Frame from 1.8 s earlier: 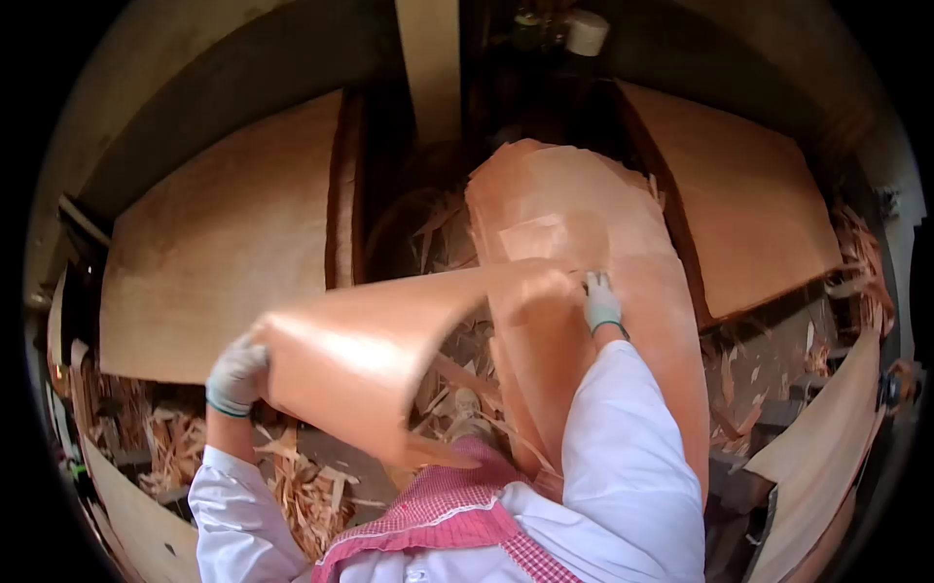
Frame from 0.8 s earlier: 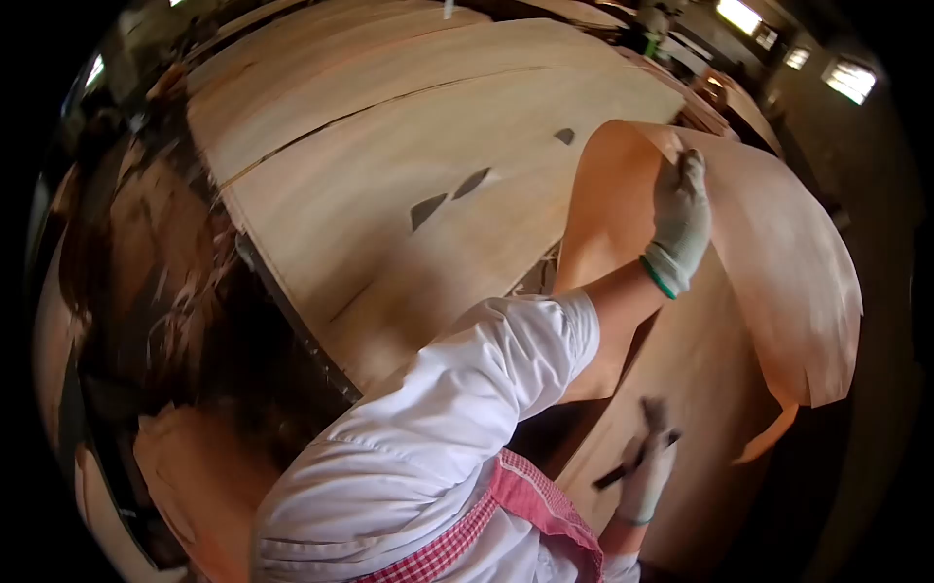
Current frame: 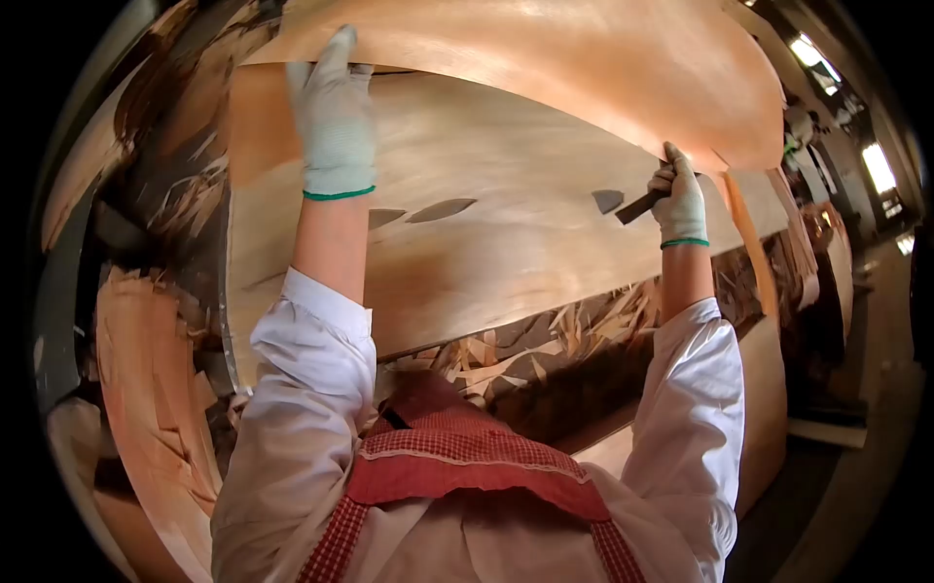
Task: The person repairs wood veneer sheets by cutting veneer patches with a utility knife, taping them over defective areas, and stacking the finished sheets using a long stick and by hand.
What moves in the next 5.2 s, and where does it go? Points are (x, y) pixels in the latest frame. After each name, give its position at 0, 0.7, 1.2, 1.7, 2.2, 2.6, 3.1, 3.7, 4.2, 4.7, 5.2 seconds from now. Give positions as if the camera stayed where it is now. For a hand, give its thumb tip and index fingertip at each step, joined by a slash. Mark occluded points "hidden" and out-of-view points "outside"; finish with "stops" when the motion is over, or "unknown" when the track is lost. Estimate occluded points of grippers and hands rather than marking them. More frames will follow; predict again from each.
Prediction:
orange veneer piece: (562, 58) (394, 173) (396, 218) (367, 229) (343, 228) stops
black utility knife: (642, 206) (562, 208) (551, 237) (455, 214) (227, 290) (336, 264) (555, 164) (336, 198) (324, 214) (541, 182) (505, 120)
left hand: (364, 45)/(345, 35) (296, 234)/(297, 235) (292, 282)/(294, 284) (272, 276)/(253, 270) (230, 304)/(215, 292) (297, 249)/(285, 237) (356, 217)/(346, 205) (246, 286)/(226, 282) (252, 286)/(223, 281) (316, 237)/(304, 224) (318, 234)/(296, 232)
right hand: (673, 146)/(668, 144) (566, 161)/(565, 170) (546, 192)/(545, 205) (450, 216)/(456, 218) (233, 293)/(237, 291) (348, 262)/(353, 258) (554, 166)/(556, 171) (344, 199)/(343, 195) (329, 211)/(331, 206) (542, 183)/(537, 174) (505, 136)/(503, 125)

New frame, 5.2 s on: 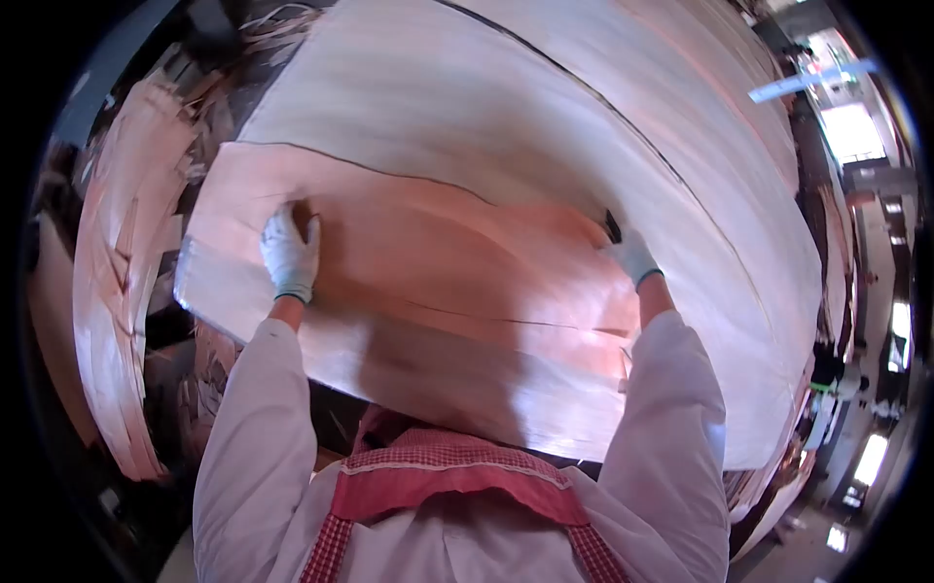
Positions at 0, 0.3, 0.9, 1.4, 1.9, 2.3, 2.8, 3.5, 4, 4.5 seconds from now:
orange veneer piece: (430, 255) (404, 252) hidden (576, 391) (676, 414) (639, 419) (671, 417) (687, 425) stops
black utility knife: (613, 227) (638, 235) hidden hidden (736, 459) (682, 384) (700, 377) (625, 393) (612, 360) (687, 398)
left hand: (315, 218)/(294, 200) (310, 220)/(291, 209) (308, 224)/(290, 206) (429, 312)/(440, 280) (402, 266)/(430, 236) (569, 456)/(562, 453) (626, 389)/(625, 377) (611, 376)/(607, 360) (615, 374)/(600, 353) (616, 372)/(608, 352)
right hand: (598, 245)/(607, 229) (634, 247)/(644, 234) unknown

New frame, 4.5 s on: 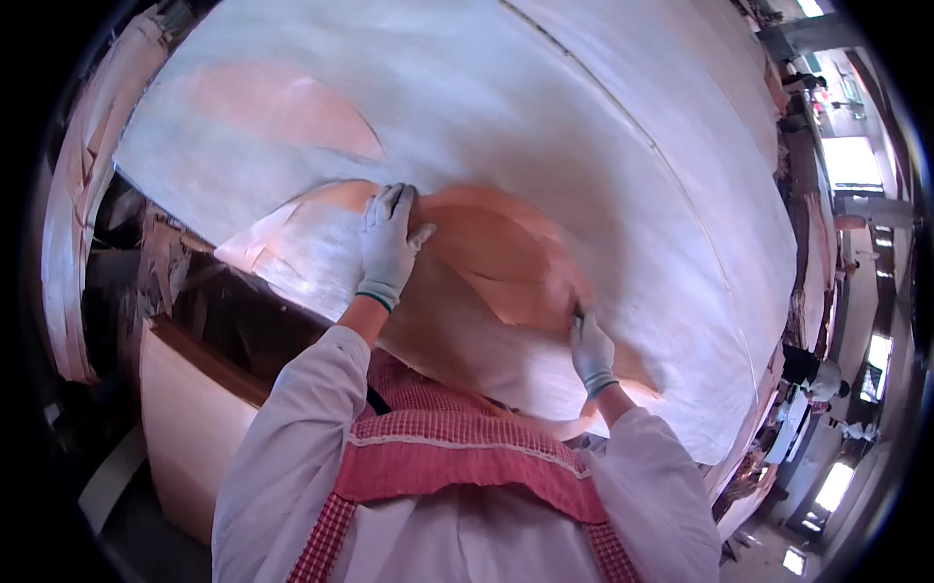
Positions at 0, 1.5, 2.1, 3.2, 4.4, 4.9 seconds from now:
orange veneer piece: (496, 248) (432, 426) hidden hidden hidden hidden
black utility knife: (578, 312) hidden (578, 429) outside (395, 275) (444, 295)
white tape strip: outside outside outside hidden (395, 212) (447, 242)
left hand: (430, 223)/(410, 186) (363, 387)/(362, 365) outside unknown
right hand: (577, 314)/(585, 310) (472, 423)/(480, 414) (564, 426)/(569, 412) unknown

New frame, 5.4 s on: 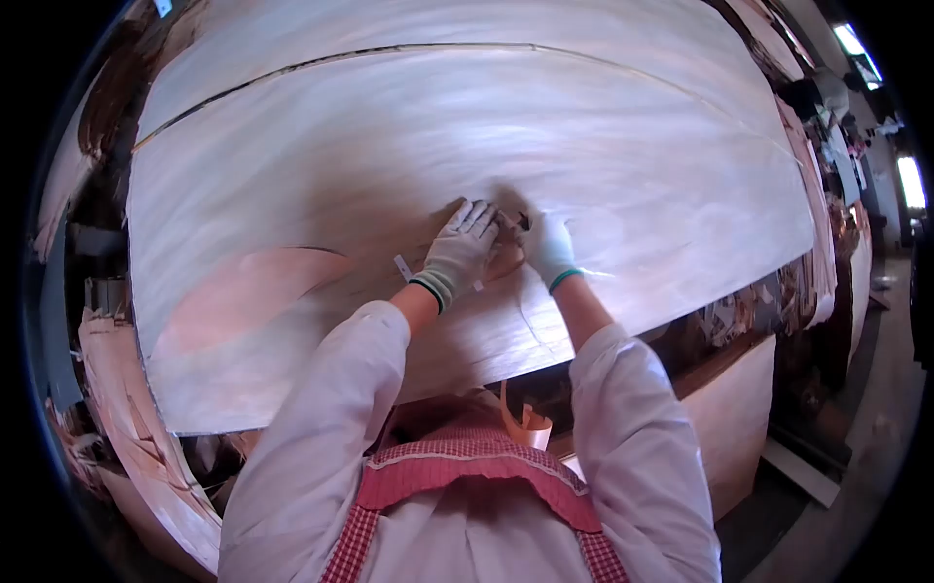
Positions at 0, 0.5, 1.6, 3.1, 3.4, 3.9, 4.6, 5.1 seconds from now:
black utility knife: (524, 223) (579, 233) (622, 274) (191, 384) (198, 366) (186, 331) (221, 315) (326, 348)
white tape strip: (511, 226) (560, 296) (617, 266) (156, 370) (170, 357) (163, 350) (191, 290) (296, 299)
left hand: (493, 247)/(496, 216) (546, 250)/(554, 232) (473, 240)/(483, 215) (147, 347)/(142, 343) (159, 354)/(150, 340) (159, 320)/(159, 310) (193, 314)/(188, 291) (255, 302)/(253, 270)
right hand: (514, 224)/(524, 221) (567, 235)/(575, 239) (606, 288)/(620, 269) (182, 383)/(188, 386) (189, 368)/(197, 371) (182, 342)/(188, 342) (204, 287)/(210, 296) (316, 302)/(316, 308)

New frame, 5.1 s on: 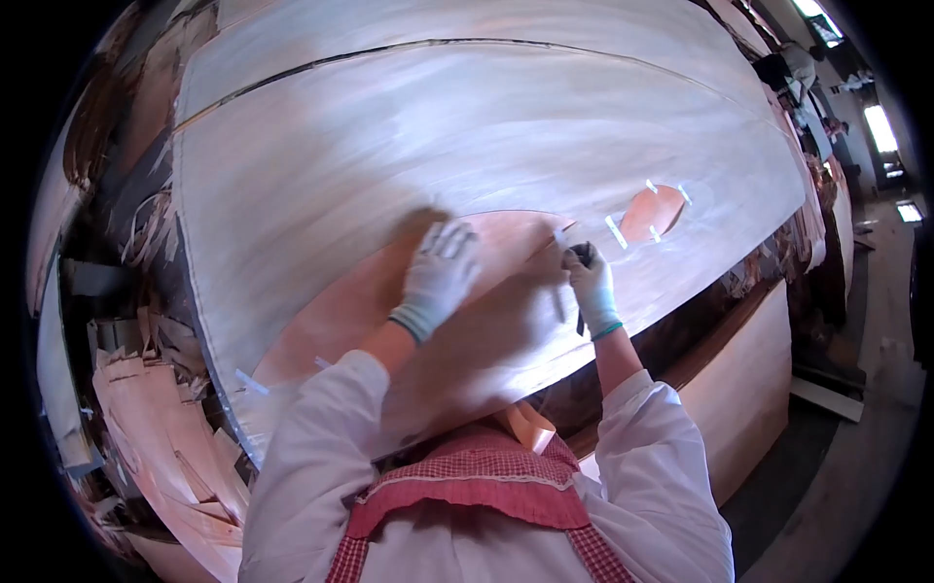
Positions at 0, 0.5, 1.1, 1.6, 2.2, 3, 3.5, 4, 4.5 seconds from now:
black utility knife: (582, 289) (589, 225) (482, 196) (583, 330) (629, 354) (648, 341) (695, 306) (696, 287) (687, 257)
large pale veneer sheet with holes: (467, 197) (467, 197) (467, 197) (467, 197) (500, 217) (521, 233) (602, 184) (649, 162) (594, 136)
white tape strip: (562, 243) (583, 223) (480, 200) (481, 216) hidden hidden hidden hidden hidden
left hand: (475, 267)/(470, 231) (566, 239)/(576, 220) (476, 227)/(473, 196) (440, 257)/(439, 231) (474, 433)/(480, 402) (458, 404)/(449, 389) (433, 310)/(411, 289) (548, 272)/(535, 266) (494, 145)/(480, 143)
right hand: (563, 249)/(561, 255) (577, 223)/(590, 232) (476, 203)/(487, 200) (572, 284)/(568, 289) (629, 346)/(626, 352) (647, 329)/(637, 332) (705, 269)/(697, 275) (703, 246)/(692, 250) (681, 226)/(677, 240)

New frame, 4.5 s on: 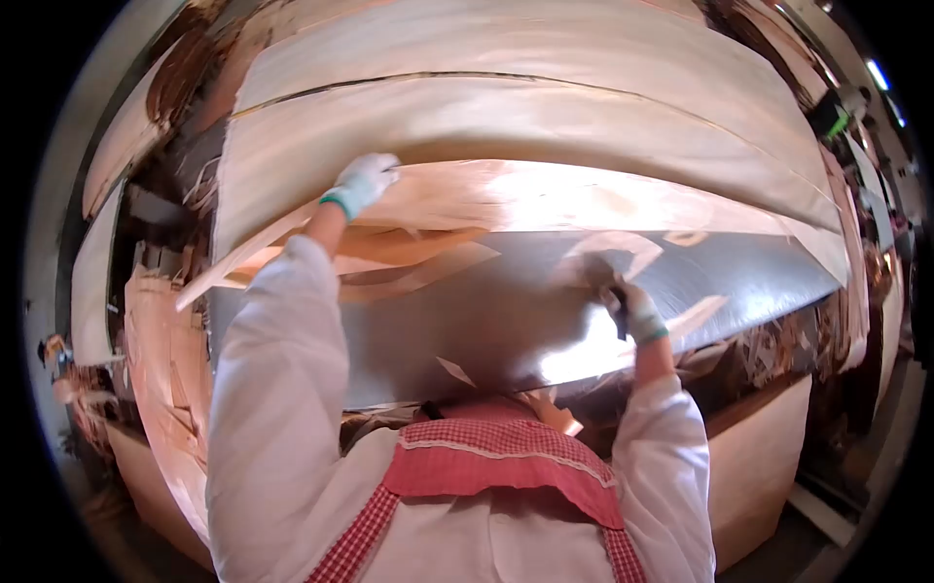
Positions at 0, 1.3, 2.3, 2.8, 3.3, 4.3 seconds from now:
black utility knife: (620, 310) (616, 276) (330, 213) (371, 189) (513, 199) (713, 241)
large pale veneer sheet with holes: (511, 168) (471, 151) (379, 156) (413, 159) (495, 179) (560, 200)
narrow veneer offcut: (394, 274) (353, 218) (298, 222) (347, 204) (699, 361) hidden
left hand: (397, 173)/(393, 171) (435, 222)/(439, 212) (215, 248)/(208, 244) (218, 229)/(211, 231) (452, 227)/(444, 184) (480, 236)/(489, 218)
right hand: (619, 274)/(611, 289) (611, 230)/(607, 244) (310, 226)/(318, 228) (361, 204)/(368, 207) (682, 415)/(700, 415) (720, 212)/(718, 213)

